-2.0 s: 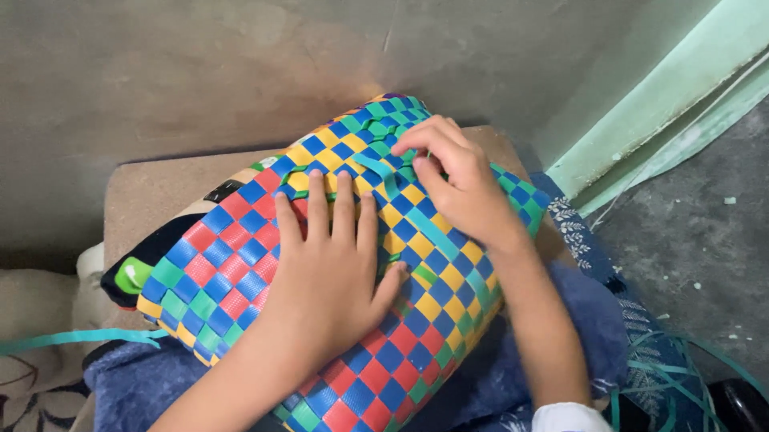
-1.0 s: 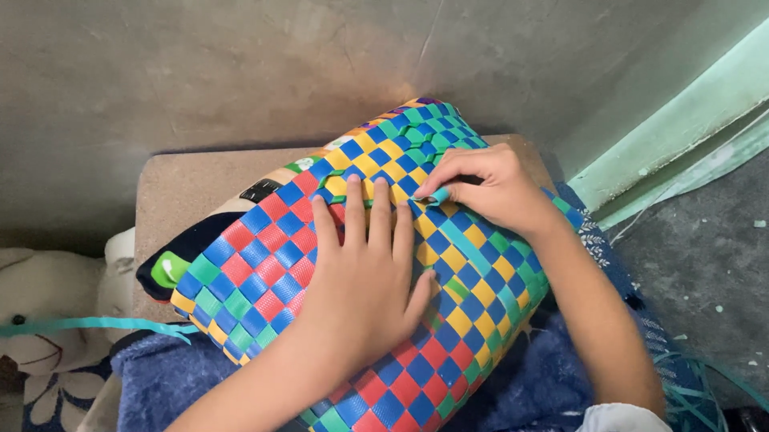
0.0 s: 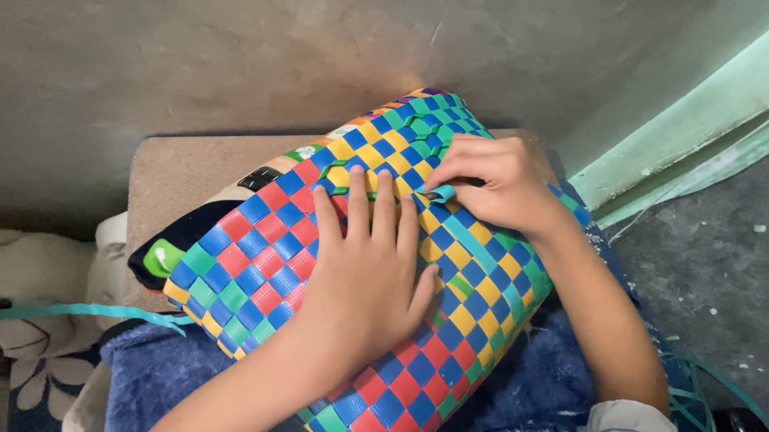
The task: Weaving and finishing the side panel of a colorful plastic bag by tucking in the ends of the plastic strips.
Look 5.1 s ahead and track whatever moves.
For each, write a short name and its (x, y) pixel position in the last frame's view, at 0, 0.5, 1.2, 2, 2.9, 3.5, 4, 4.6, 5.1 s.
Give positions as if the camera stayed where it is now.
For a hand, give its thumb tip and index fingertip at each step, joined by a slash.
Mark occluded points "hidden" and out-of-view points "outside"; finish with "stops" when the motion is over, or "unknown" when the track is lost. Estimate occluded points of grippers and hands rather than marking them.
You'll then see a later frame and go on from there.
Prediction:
multicolored checkered woven plastic bag: (387, 257) (384, 259) (391, 269) (392, 273) (393, 266) (390, 261) (392, 263) stops
teal plastic weaving strip: (442, 197) (442, 201) (439, 205) (441, 213) (429, 205) (432, 193) stops
left hand: (443, 267)/(409, 193) (442, 267)/(407, 193) (420, 249)/(393, 183) (404, 225)/(401, 173) (409, 237)/(406, 179) stops
right hand: (449, 175)/(429, 187) (455, 172)/(430, 186) (440, 175)/(429, 189) (437, 179)/(426, 197) (423, 195)/(423, 192) (442, 187)/(440, 197) (428, 198)/(433, 189) (442, 202)/(437, 199) (427, 191)/(440, 191)

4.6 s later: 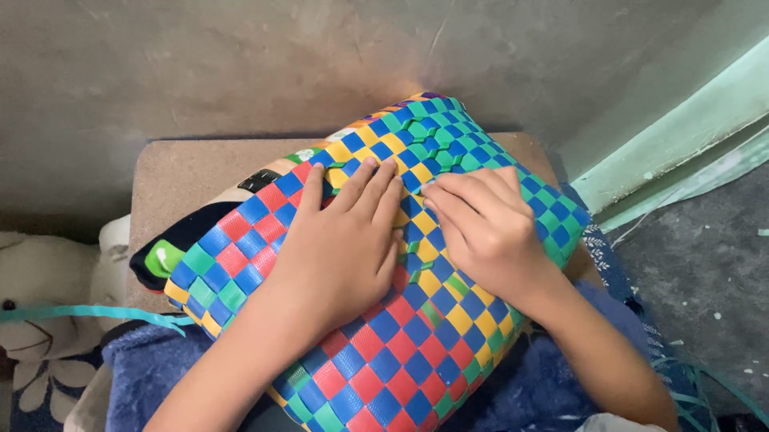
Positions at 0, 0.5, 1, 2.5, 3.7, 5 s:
left hand: (404, 232)/(401, 177) (401, 231)/(399, 175) (399, 231)/(397, 172) (401, 231)/(401, 176) (392, 233)/(387, 212) (389, 228)/(386, 205)
right hand: (431, 194)/(426, 191) (417, 184)/(429, 184) (413, 166)/(443, 201) (420, 192)/(424, 199) (413, 178)/(435, 199) (404, 178)/(389, 134)

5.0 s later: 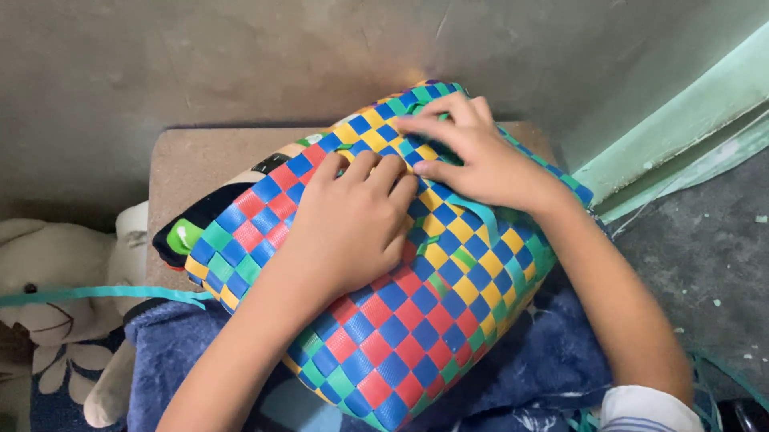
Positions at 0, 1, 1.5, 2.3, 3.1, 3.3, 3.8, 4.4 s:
teal plastic weaving strip: (433, 182) (421, 167) (415, 168) (417, 137) (412, 139) (410, 143) (401, 146) (399, 149)
left hand: (401, 210)/(398, 189) (429, 237)/(371, 148) (431, 237)/(375, 148) (428, 234)/(376, 149) (426, 234)/(376, 149) (426, 233)/(377, 149) (426, 233)/(375, 147) (423, 229)/(374, 153)
right hand: (414, 164)/(399, 124) (387, 134)/(393, 136) (378, 106)/(386, 114) (409, 138)/(402, 105) (406, 133)/(397, 129) (408, 138)/(398, 137) (404, 140)/(399, 138) (386, 145)/(396, 154)

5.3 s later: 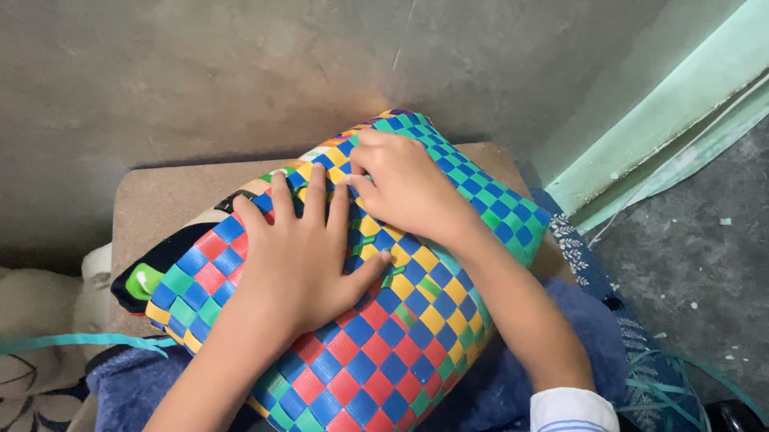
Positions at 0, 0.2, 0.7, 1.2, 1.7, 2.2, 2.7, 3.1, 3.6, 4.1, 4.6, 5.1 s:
teal plastic weaving strip: (361, 179) (366, 177) (362, 172) (371, 171) (368, 174) (367, 178) (375, 181) (372, 185) (368, 184) (373, 188) (365, 189) (364, 182)
right hand: (354, 169)/(367, 183) (352, 171)/(362, 185) (366, 166)/(351, 164) (371, 157)/(354, 160) (368, 151)/(354, 167) (370, 157)/(360, 169) (383, 172)/(350, 167) (388, 169)/(364, 172) (388, 178)/(359, 173) (393, 175)/(374, 187) (380, 182)/(363, 185) (375, 186)/(362, 171)

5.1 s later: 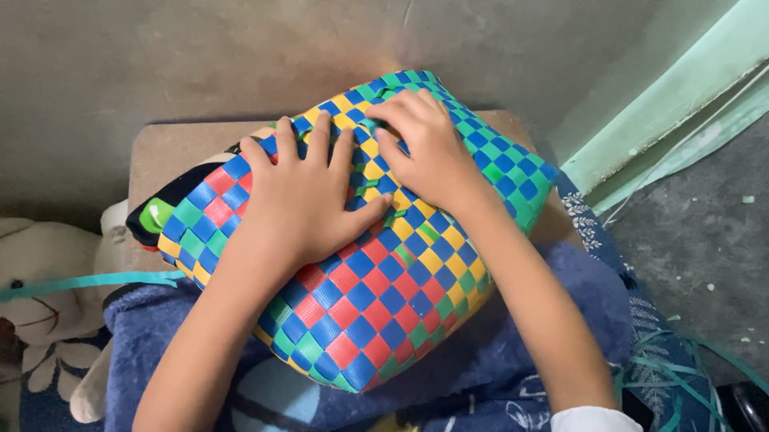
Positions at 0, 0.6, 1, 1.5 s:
teal plastic weaving strip: (371, 126) (367, 145) (369, 142) (373, 128)
right hand: (381, 130)/(369, 115) (352, 117)/(376, 130) (353, 122)/(377, 137) (380, 109)/(368, 119)

